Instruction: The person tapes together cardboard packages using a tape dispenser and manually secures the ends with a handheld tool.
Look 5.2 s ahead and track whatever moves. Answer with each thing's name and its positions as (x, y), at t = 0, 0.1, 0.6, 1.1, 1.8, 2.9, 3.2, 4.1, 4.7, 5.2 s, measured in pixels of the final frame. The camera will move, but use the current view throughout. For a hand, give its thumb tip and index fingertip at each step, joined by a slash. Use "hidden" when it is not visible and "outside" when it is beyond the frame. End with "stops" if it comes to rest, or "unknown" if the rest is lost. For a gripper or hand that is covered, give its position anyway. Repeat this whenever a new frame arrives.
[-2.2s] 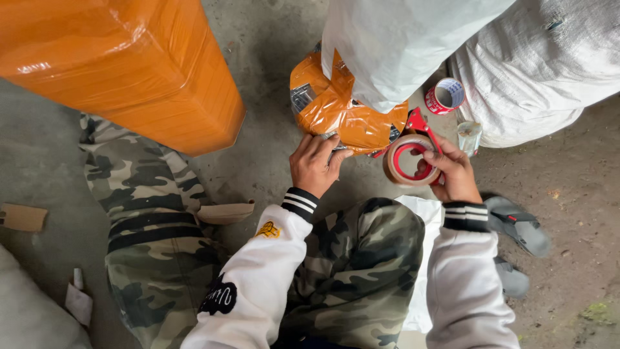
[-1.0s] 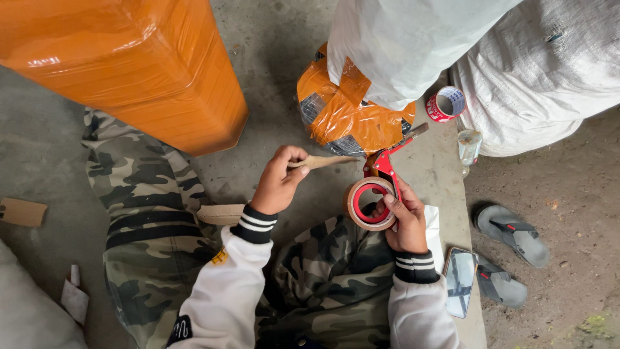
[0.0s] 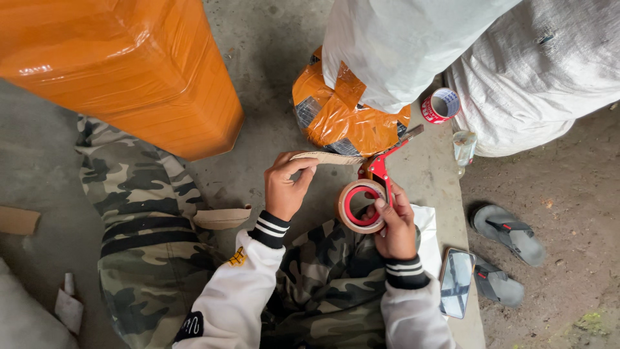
red tape dispenser with tape roll: (365, 200) (360, 198) (344, 192) (338, 184) (351, 180) (391, 155) (391, 155) (355, 179) (345, 175) (400, 157)
white-wrapped plant in orange-taped pot: (368, 80) (368, 80) (368, 80) (368, 80) (371, 72) (354, 55) (354, 54) (353, 58) (349, 54) (357, 69)
left hand: (312, 166)/(315, 158) (312, 164)/(314, 158) (313, 153)/(295, 147) (313, 152)/(297, 114) (315, 146)/(320, 96) (353, 139)/(390, 133) (356, 139)/(389, 126) (356, 140)/(389, 119) (286, 56)/(270, 31) (349, 151)/(316, 103)
right hand: (380, 202)/(383, 177) (375, 201)/(380, 178) (356, 197)/(367, 182) (348, 191)/(364, 180) (362, 185)/(375, 172) (404, 153)/(402, 138) (404, 154)/(402, 138) (366, 181)/(372, 160) (358, 176)/(364, 156) (418, 151)/(415, 137)

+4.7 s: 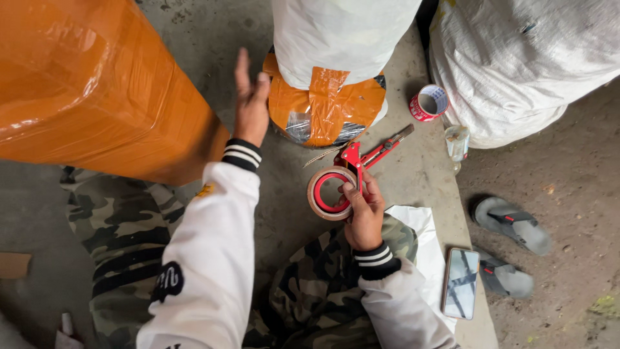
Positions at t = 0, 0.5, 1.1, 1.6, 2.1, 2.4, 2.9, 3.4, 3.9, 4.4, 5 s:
red tape dispenser with tape roll: (336, 187) (391, 162) (361, 192) (345, 188) (382, 169) (388, 156) (380, 186) (340, 219) (320, 205) (326, 204) (398, 156)
white-wrapped plant in orange-taped pot: (327, 66) (336, 81) (335, 74) (341, 69) (351, 76) (347, 76) (363, 91) (361, 89) (368, 84) (376, 87) (352, 76)
left hand: (263, 78)/(245, 55) (336, 163)/(298, 121) (349, 152)/(299, 111) (268, 101)/(248, 84) (300, 125)/(285, 97) (330, 159)/(290, 108) (327, 163)/(297, 116) (344, 169)/(299, 121) (297, 147)/(282, 112) (307, 77)/(306, 54) (325, 161)/(300, 120)
right hand: (349, 187)/(354, 166) (407, 154)/(403, 140) (371, 190)/(371, 170) (355, 191)/(364, 167) (395, 169)/(397, 154) (402, 153)/(399, 138) (393, 191)/(395, 173) (350, 222)/(357, 197) (331, 208)/(343, 186) (341, 207)/(352, 186) (411, 151)/(405, 136)

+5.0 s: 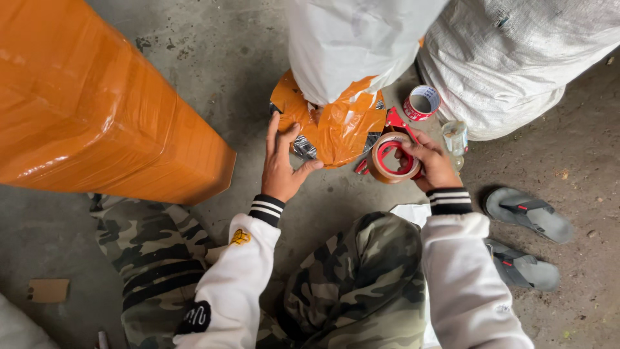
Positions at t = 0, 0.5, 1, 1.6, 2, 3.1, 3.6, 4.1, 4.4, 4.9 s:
red tape dispenser with tape roll: (395, 152) (393, 170) (380, 187) (328, 208) (317, 203) (398, 137) (328, 210) (306, 214) (304, 205) (328, 210)
white-wrapped plant in orange-taped pot: (337, 80) (346, 85) (345, 86) (348, 81) (344, 75) (334, 76) (345, 79) (350, 77) (346, 80) (344, 71)
left hand: (322, 163)/(295, 126) (324, 170)/(294, 127) (338, 173)/(297, 125) (325, 165)/(301, 123) (278, 72)/(276, 55) (326, 151)/(322, 116) (327, 148)/(325, 115) (331, 142)/(337, 121) (332, 146)/(335, 123) (334, 162)/(330, 126)
right hand: (407, 146)/(401, 132) (408, 168)/(403, 151) (396, 190)/(397, 170) (338, 210)/(347, 185) (327, 207)/(340, 184) (409, 133)/(401, 122) (342, 209)/(346, 186) (319, 207)/(318, 180) (320, 197)/(320, 168) (333, 202)/(336, 183)

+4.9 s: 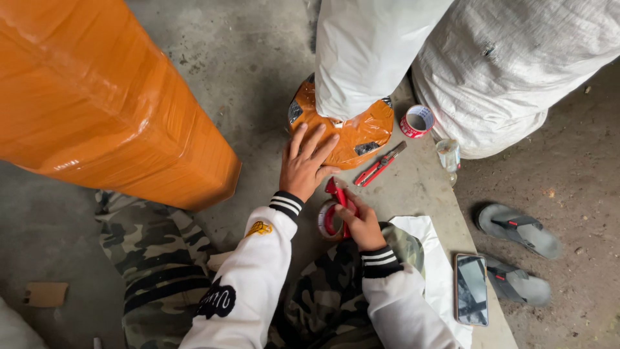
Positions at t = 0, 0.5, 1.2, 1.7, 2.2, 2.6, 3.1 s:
red tape dispenser with tape roll: (335, 213) (357, 217) (359, 262) stops
white-wrapped plant in orange-taped pot: (351, 87) (369, 63) (359, 85) (295, 102) (300, 133) stops
tall orange-taped cardboard tube: (102, 111) (102, 111) (102, 111) (102, 111) (31, 65) outside hidden
left hand: (339, 171)/(336, 136) (293, 169)/(309, 142) (206, 260)/(201, 250) (208, 265)/(201, 252) unknown
right hand: (336, 209)/(340, 191) (330, 210)/(324, 202) (383, 155)/(372, 142) (328, 181)/(338, 165) (317, 203)/(335, 189) (271, 227)/(281, 208) (222, 213)/(235, 184)

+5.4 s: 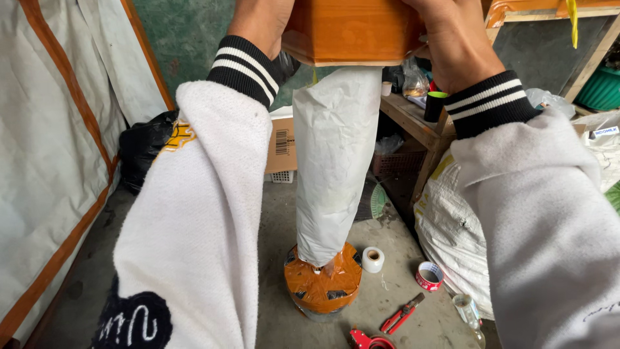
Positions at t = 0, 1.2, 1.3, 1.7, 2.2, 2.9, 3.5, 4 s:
white-wrapped plant in orange-taped pot: (327, 204) (327, 204) (327, 204) (327, 204) (327, 204) (327, 204) (327, 204) (315, 286)
tall orange-taped cardboard tube: (354, 27) (339, 87) (338, 96) (341, 127) (345, 156) (342, 178) (332, 193) (272, 199)
left hand: outside (295, 80)/(259, 42) (296, 98)/(260, 56) (302, 156)/(269, 118) (280, 192)/(277, 171) (282, 228)/(290, 218) (289, 256)/(296, 251) (271, 266)/(279, 265)
right hand: outside (353, 117)/(406, 64) (351, 131)/(402, 82) (345, 183)/(394, 137) (337, 232)/(381, 192) (330, 274)/(373, 238) (344, 281)/(370, 253) (313, 301)/(347, 276)

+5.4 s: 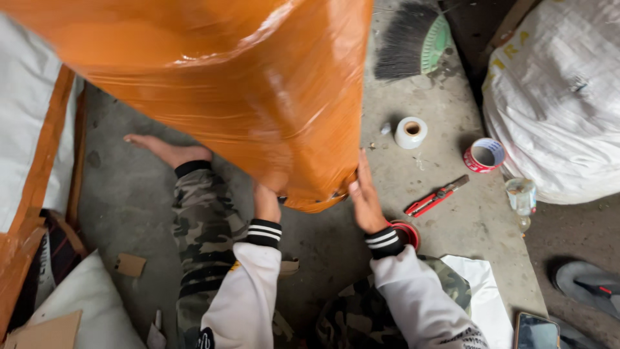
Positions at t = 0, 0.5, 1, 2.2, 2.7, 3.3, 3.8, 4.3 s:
red tape dispenser with tape roll: (405, 236) (405, 236) (405, 236) (405, 236) (378, 240) (353, 250) (339, 273) (344, 238)
white-wrapped plant in orange-taped pot: (315, 204) (297, 217) (279, 215) (291, 213) stops
tall orange-taped cardboard tube: (252, 78) (286, 77) (288, 78) (280, 69) stops
left hand: (264, 168)/(265, 158) (250, 187)/(251, 169) (250, 183)/(243, 164) (257, 198)/(246, 180) (284, 210)/(255, 190) (286, 233)/(290, 224) (314, 240)/(319, 242) (321, 194)/(327, 187)
right hand: (350, 182)/(361, 149) (348, 175)/(362, 141) (318, 196)/(350, 141) (331, 212)/(368, 155) (364, 237)/(382, 210) (366, 261)/(366, 242) (333, 298)/(337, 269) (333, 258)/(344, 233)

